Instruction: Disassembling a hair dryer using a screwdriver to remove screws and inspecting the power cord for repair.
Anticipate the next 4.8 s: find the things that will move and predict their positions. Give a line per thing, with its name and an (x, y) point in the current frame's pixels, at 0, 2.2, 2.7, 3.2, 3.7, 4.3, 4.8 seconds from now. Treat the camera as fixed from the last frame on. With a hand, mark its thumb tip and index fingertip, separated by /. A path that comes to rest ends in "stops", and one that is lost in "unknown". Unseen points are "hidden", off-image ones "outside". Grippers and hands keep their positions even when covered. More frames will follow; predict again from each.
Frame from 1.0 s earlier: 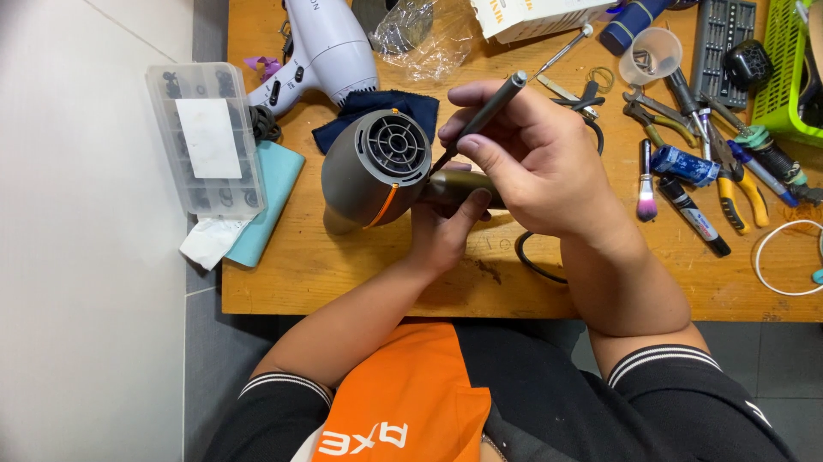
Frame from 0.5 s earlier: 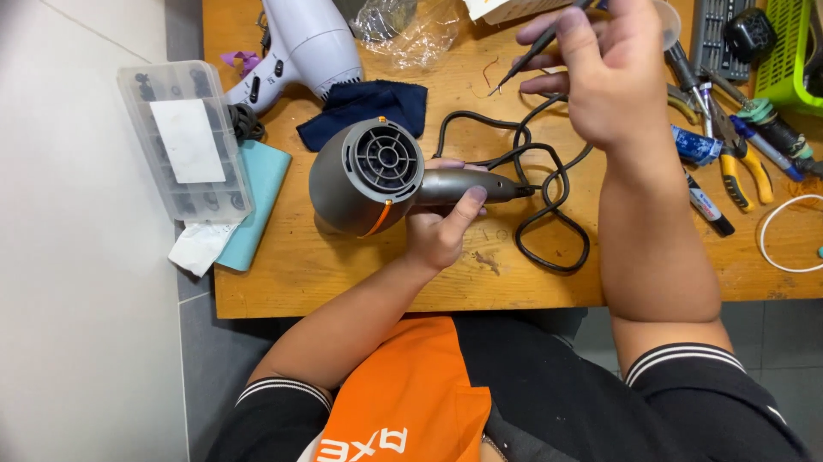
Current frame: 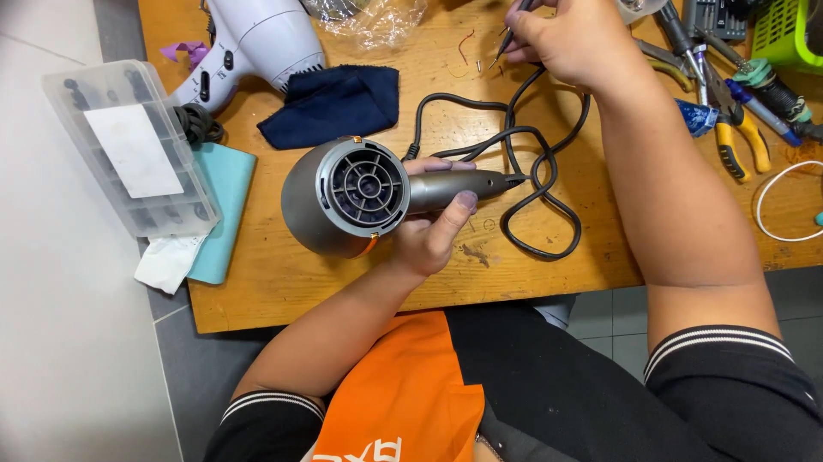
slim gray screwdriver: (512, 28) hidden hidden (472, 47) (431, 56) (425, 69) (477, 26)
small silver screw: (486, 72) hidden (509, 80) stops

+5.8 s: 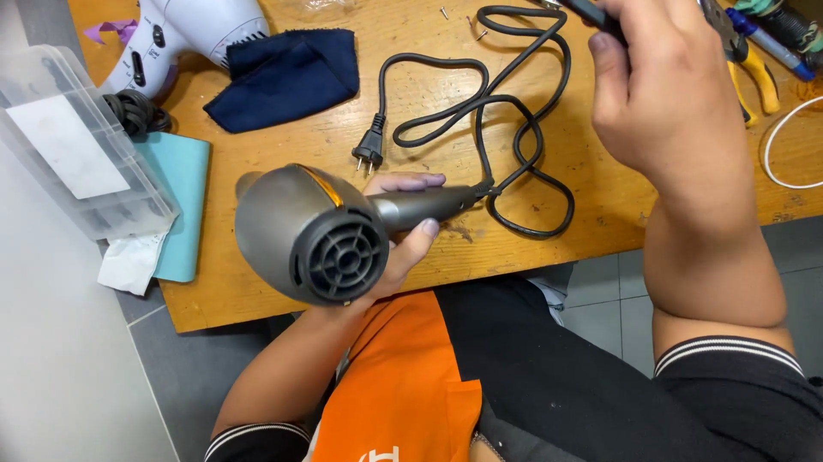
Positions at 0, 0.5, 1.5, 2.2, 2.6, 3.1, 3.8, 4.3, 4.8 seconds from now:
dark gray hair dryer: (316, 228) (292, 274) (264, 253) (260, 254) (265, 266) (281, 264) (281, 260) (287, 261) (295, 270)
black power cord: (495, 115) (493, 124) hidden (463, 156) (484, 117) (499, 143) stops
slim gray screwdriver: (589, 13) (555, 33) hidden hidden (514, 11) stops
left hand: (436, 222)/(423, 185) (408, 262)/(407, 233) (380, 241)/(368, 209) (381, 243)/(368, 208) (380, 240)/(358, 200) (383, 228)/(364, 192) (379, 227)/(360, 189) (360, 238)/(402, 212) (430, 372)/(462, 332)
right hand: (608, 45)/(599, 14) (532, 53)/(570, 54) unknown

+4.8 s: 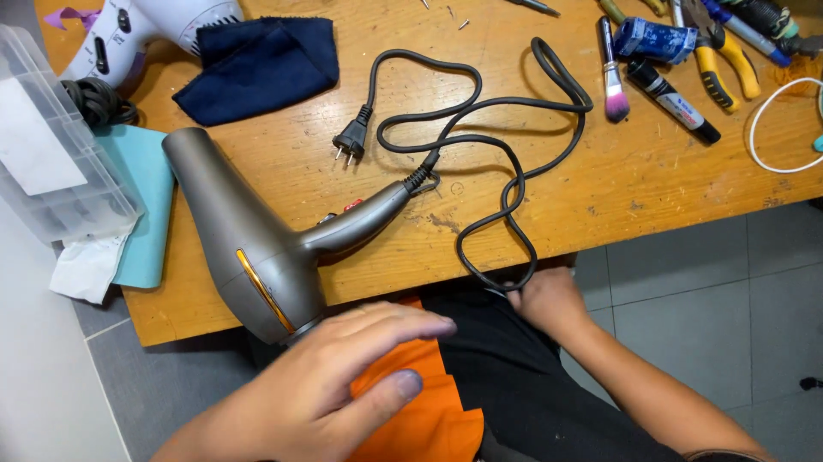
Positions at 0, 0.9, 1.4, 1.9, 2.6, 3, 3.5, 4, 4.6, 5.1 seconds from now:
black power cord: (489, 135) (495, 141) (492, 141) (462, 134) (424, 143) (424, 132) (438, 116) (436, 129) (427, 126) (431, 118)
left hand: (415, 367)/(449, 324) (422, 135)/(394, 48) (386, 107)/(391, 89) (353, 17)/(354, 0) outside/(331, 13) outside outside/(365, 21) outside/(359, 34) outside/(354, 31) (391, 24)/(366, 19)
right hand: (505, 283)/(511, 264) (506, 289)/(509, 291) (505, 282)/(527, 289) (514, 280)/(534, 280) (516, 294)/(536, 277) (518, 291)/(538, 274) (513, 287)/(535, 260) (510, 284)/(538, 287) (508, 292)/(525, 275) (512, 296)/(533, 295)

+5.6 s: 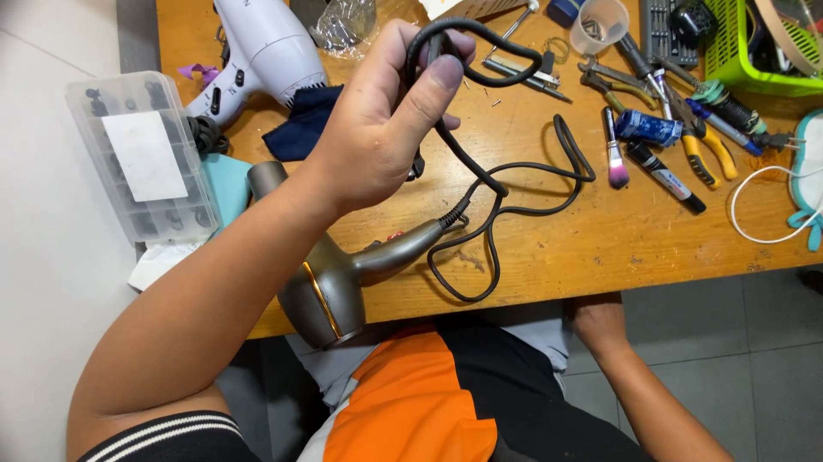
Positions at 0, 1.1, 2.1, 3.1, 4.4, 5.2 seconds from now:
black power cord: (478, 167) (436, 135) (457, 136) (472, 132) (465, 131) (470, 124)
left hand: (456, 84)/(466, 51) (491, 134)/(441, 65) (522, 144)/(483, 147) (523, 147)/(495, 136) (531, 148)/(458, 158) (541, 161)/(497, 156)
right hand: (569, 310)/(569, 292) (463, 195)/(462, 156) (560, 186)/(551, 184) (522, 147)/(527, 119) (519, 197)/(539, 172) (532, 124)/(548, 114)

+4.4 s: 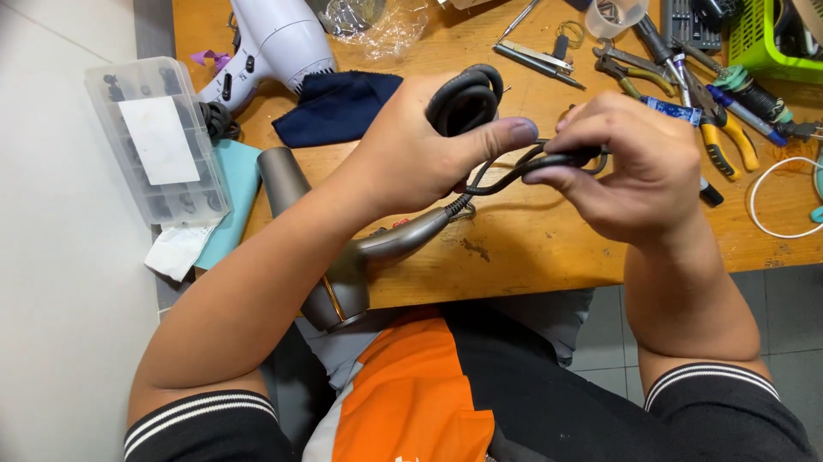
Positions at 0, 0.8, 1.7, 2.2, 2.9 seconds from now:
black power cord: (469, 109) (475, 102) (443, 85) (486, 117) (478, 115)
left hand: (535, 125)/(461, 136) (545, 139)/(501, 134) (499, 90)/(472, 111) (548, 150)/(472, 137) (494, 157)/(479, 140)
right hand: (524, 178)/(545, 152) (539, 102)/(555, 92) (505, 172)/(505, 100) (554, 158)/(561, 154) (542, 116)/(552, 91)

